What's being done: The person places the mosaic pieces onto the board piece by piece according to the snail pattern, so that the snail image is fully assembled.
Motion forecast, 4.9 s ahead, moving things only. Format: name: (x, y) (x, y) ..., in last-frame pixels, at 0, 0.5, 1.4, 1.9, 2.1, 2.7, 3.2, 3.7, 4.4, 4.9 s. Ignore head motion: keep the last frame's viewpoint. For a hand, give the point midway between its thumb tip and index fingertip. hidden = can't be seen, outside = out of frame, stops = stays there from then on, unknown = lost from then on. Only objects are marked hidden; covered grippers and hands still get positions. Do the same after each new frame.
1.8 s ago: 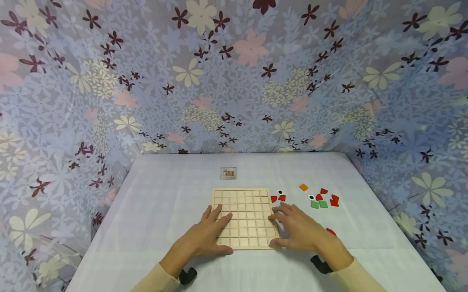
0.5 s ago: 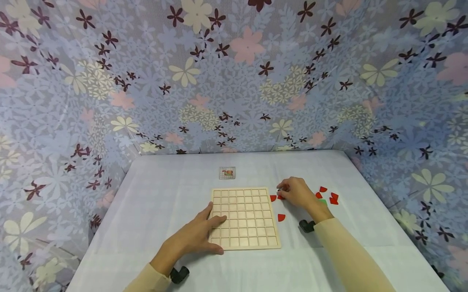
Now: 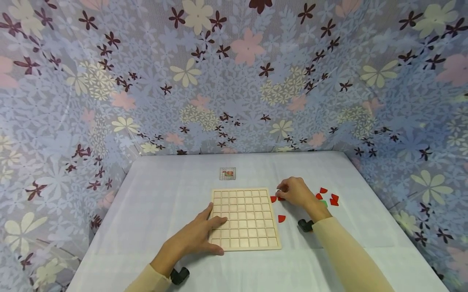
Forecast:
white eye tile with black dot: (279, 191) (279, 190) (249, 192) (236, 199) stops
right hand: (282, 191) (282, 190) (253, 193) (240, 199) (240, 201) (237, 200) (239, 200) (252, 197) (299, 192) (316, 195)

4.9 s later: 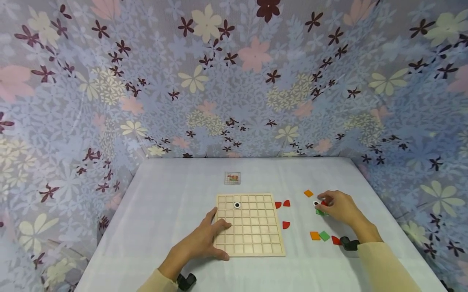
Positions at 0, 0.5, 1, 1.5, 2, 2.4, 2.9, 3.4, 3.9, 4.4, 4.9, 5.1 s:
white eye tile with black dot: (317, 204) (317, 203) (316, 203) (316, 203) (312, 201) (304, 199) (285, 201) (267, 203) (253, 206) (247, 205) stops
left hand: (237, 241) (237, 240) (237, 240) (236, 241) (236, 241) (235, 241) (231, 234) stops
right hand: (322, 203) (322, 202) (319, 203) (318, 204) (315, 202) (307, 200) (289, 202) (272, 203) (258, 206) (253, 205) stops

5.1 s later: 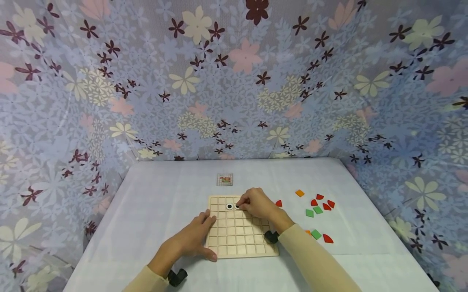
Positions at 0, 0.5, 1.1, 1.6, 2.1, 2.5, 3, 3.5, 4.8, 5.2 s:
red quarter-circle tile: (279, 204) (279, 204) (279, 204) (279, 204) (279, 204) (282, 206) (282, 204) (281, 205) (238, 210) (232, 214)
right hand: (244, 205) (244, 206) (250, 205) (273, 200) (283, 204) (283, 206) (284, 206) (284, 206) (245, 208) (238, 212)

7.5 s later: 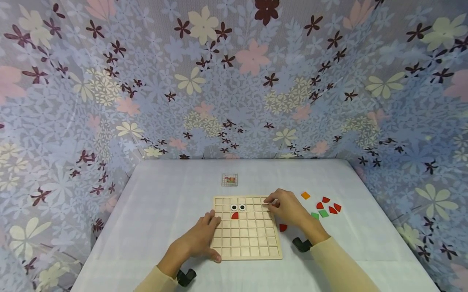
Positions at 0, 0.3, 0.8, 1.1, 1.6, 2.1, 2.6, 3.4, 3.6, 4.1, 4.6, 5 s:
red quarter-circle tile: (275, 207) (275, 207) (275, 208) (276, 208) (275, 202) (266, 203) (253, 208) (245, 215) stops
right hand: (271, 205) (278, 205) (278, 209) (279, 209) (277, 202) (269, 204) (256, 208) (249, 211) (249, 211) (248, 214) (250, 215) (254, 212)

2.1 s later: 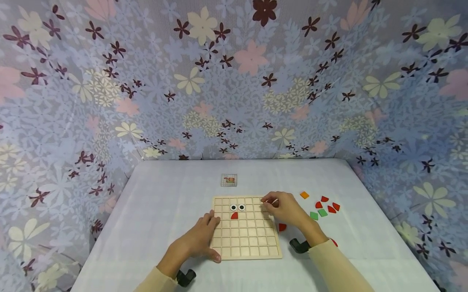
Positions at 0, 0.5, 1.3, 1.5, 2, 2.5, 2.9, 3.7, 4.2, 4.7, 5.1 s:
red quarter-circle tile: (264, 202) (251, 206) (244, 213) stops
right hand: (268, 203) (255, 206) (248, 210) (247, 210) (246, 213) (248, 214) (252, 211) (290, 196) (309, 199) (315, 215) (316, 214)

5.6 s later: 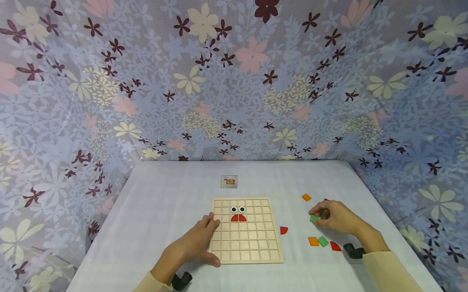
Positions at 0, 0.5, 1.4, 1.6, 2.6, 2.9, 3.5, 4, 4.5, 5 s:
green square tile: (314, 218) (308, 215) (289, 214) (284, 216) (256, 225) (249, 228) (246, 226) stops
right hand: (316, 219) (311, 216) (293, 215) (287, 216) (261, 225) (255, 228) stops

